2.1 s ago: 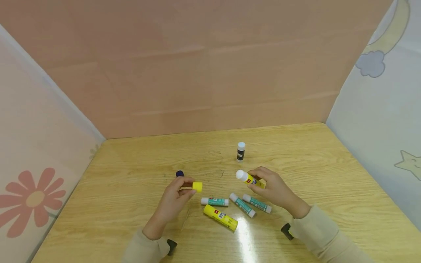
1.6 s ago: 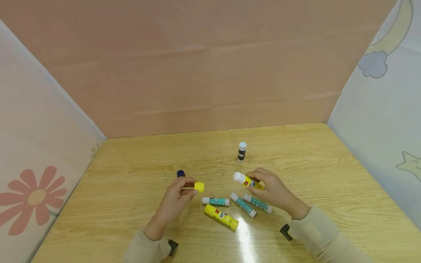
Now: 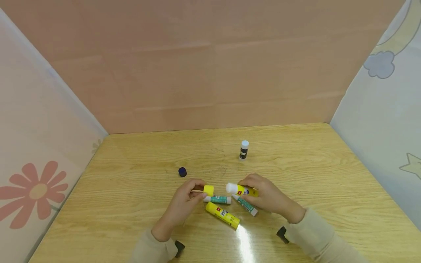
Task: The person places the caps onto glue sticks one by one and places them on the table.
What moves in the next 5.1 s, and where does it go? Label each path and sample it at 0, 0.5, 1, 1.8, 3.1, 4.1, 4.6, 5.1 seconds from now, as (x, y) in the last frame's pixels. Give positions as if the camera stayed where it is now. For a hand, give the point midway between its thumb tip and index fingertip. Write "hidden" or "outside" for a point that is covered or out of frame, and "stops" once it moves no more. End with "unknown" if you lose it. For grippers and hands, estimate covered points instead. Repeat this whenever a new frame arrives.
yellow glue stick: (242, 191) (240, 193) (239, 194) (238, 198) (238, 200) (234, 202) (233, 201) (230, 200)
yellow cap: (209, 190) (210, 192) (212, 193) (216, 195) stops
left hand: (210, 191) (211, 193) (213, 194) (217, 197) (221, 199) (222, 203) (221, 202) (219, 200)
right hand: (243, 195) (242, 198) (241, 198) (239, 200) (239, 205) (235, 206) (234, 204) (231, 202)

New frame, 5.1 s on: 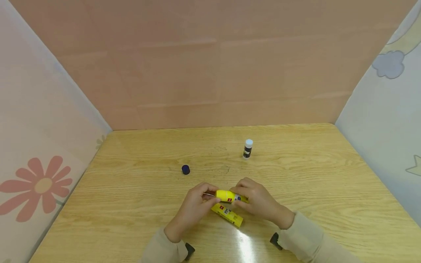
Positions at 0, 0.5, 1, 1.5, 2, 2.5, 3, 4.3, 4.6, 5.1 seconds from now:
yellow glue stick: (234, 198) (235, 196) (234, 196) (240, 191) (246, 183) (251, 180) (252, 182) (254, 187) stops
yellow cap: (221, 195) (222, 194) (221, 195) (227, 190) (235, 181) (241, 177) (242, 179) (244, 185) stops
left hand: (223, 198) (224, 198) (223, 198) (217, 196) (209, 192) (203, 189) (199, 187) (189, 175) (189, 173) (189, 171)
right hand: (235, 200) (236, 199) (236, 198) (241, 194) (249, 186) (253, 183) (255, 185) (257, 189) stops

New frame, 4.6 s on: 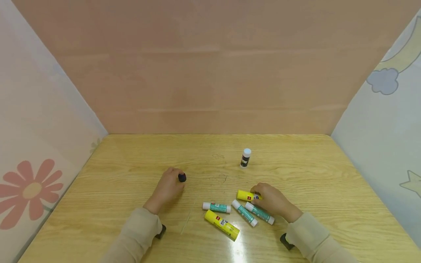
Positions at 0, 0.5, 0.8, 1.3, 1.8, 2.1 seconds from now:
right hand: (255, 200) (256, 200) (255, 199) (260, 191) (261, 182) (260, 178)

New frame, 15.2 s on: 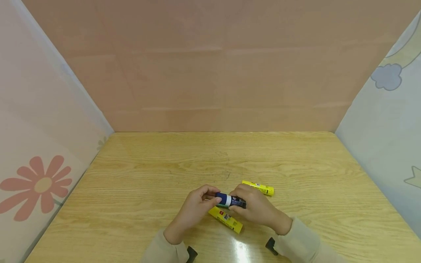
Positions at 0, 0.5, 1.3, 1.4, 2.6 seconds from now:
dark blue glue stick: (235, 202) (233, 203) (231, 202) (231, 202) (226, 194)
right hand: (233, 207) (230, 208) (227, 208) (227, 208) (224, 198)

